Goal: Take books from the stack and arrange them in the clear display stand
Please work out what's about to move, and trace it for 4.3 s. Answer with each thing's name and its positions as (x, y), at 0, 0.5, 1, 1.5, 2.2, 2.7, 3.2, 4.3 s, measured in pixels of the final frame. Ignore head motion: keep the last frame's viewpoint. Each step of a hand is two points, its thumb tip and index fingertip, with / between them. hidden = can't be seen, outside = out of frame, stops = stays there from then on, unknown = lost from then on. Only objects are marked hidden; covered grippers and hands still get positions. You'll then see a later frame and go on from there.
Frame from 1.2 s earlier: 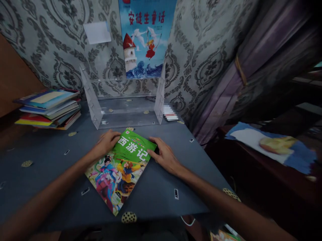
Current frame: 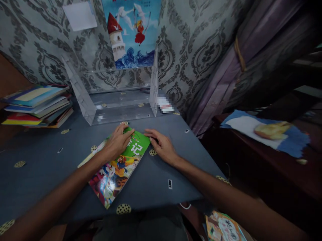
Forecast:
green illustrated book (西游记): (116, 163) (116, 161) (115, 159) (115, 159) (113, 157) (114, 153) (113, 155) (112, 155)
left hand: (129, 136)/(135, 130) (138, 144)/(147, 140) (138, 145)/(149, 145) (130, 156)/(143, 158) (116, 201)/(129, 181) (133, 188)/(137, 171) (125, 188)/(130, 174) (81, 195)/(90, 183)
right hand: (150, 139)/(143, 131) (152, 138)/(145, 129) (156, 142)/(147, 132) (148, 149)/(145, 142) (141, 144)/(138, 140) (136, 145)/(130, 139) (139, 190)/(123, 176) (140, 202)/(126, 201)

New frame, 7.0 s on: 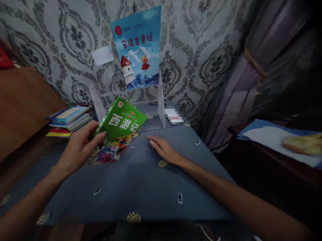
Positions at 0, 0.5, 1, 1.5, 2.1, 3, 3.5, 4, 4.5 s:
right hand: (150, 140)/(145, 138) (147, 145)/(146, 138) (151, 147)/(150, 134) (118, 162)/(112, 152) (127, 160)/(125, 146) (156, 148)/(148, 139) (151, 153)/(147, 141) stops

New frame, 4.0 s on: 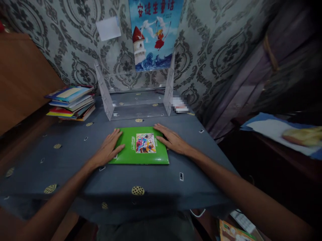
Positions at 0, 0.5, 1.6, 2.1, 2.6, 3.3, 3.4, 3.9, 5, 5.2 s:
green illustrated book (西游记): (138, 145) (138, 144) (135, 130) (134, 112) (138, 124) (140, 133) (140, 133) (143, 132) (147, 118) (149, 117)
left hand: (124, 145)/(123, 132) (124, 135)/(122, 126) (131, 139)/(133, 138) (114, 114)/(117, 119) (119, 114)/(121, 124) (125, 122)/(127, 129) (126, 123)/(128, 129) (125, 123)/(129, 122) (159, 142)/(150, 118) (160, 140)/(152, 117)
right hand: (156, 137)/(151, 127) (157, 136)/(152, 128) (162, 127)/(154, 126) (147, 120)/(152, 108) (151, 123)/(148, 125) (153, 124)/(146, 127) (154, 124)/(145, 127) (155, 123)/(146, 126) (172, 110)/(141, 120) (171, 111)/(142, 119)

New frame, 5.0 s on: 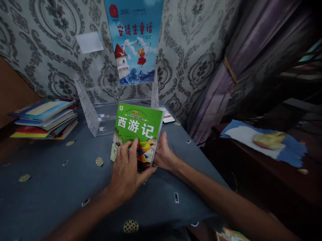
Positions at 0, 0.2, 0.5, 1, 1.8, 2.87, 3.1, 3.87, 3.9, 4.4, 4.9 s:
green illustrated book (西游记): (135, 137) (136, 136) (134, 136) (128, 136) (134, 140) (135, 150) (134, 148) (132, 148) (132, 148) (129, 145) (134, 153)
left hand: (150, 162)/(139, 137) (150, 159)/(140, 136) (145, 160)/(136, 137) (130, 158)/(129, 141) (131, 155)/(134, 149) (116, 137)/(123, 141) (116, 139)/(121, 140) (122, 148)/(117, 139) (122, 148)/(117, 139) (116, 142)/(112, 138) (120, 146)/(118, 141)
right hand: (159, 127)/(129, 139) (159, 130)/(129, 139) (148, 147)/(131, 136) (136, 146)/(127, 128) (147, 144)/(135, 128) (142, 130)/(131, 135) (143, 131)/(132, 137) (142, 143)/(134, 140) (142, 143)/(134, 141) (141, 143)/(136, 138) (141, 143)/(137, 141)

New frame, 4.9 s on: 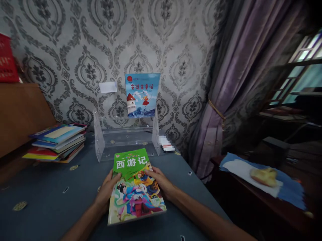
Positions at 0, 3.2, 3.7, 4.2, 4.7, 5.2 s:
green illustrated book (西游记): (134, 183) (138, 198) (138, 198) (138, 198) (137, 194) (140, 185)

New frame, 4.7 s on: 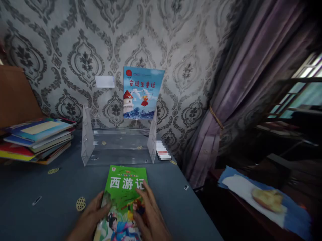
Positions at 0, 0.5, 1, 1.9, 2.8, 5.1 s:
green illustrated book (西游记): (124, 206) (129, 197) (130, 179) (131, 183) (132, 182) (140, 113)
left hand: (113, 198)/(113, 189) (114, 180)/(113, 175) (108, 158)/(117, 164) (114, 171)/(118, 164) (111, 169)/(117, 165) (125, 110)/(124, 116)
right hand: (135, 212)/(135, 189) (147, 180)/(141, 178) (152, 164)/(142, 164) (152, 168)/(142, 168) (142, 183)/(138, 173) unknown

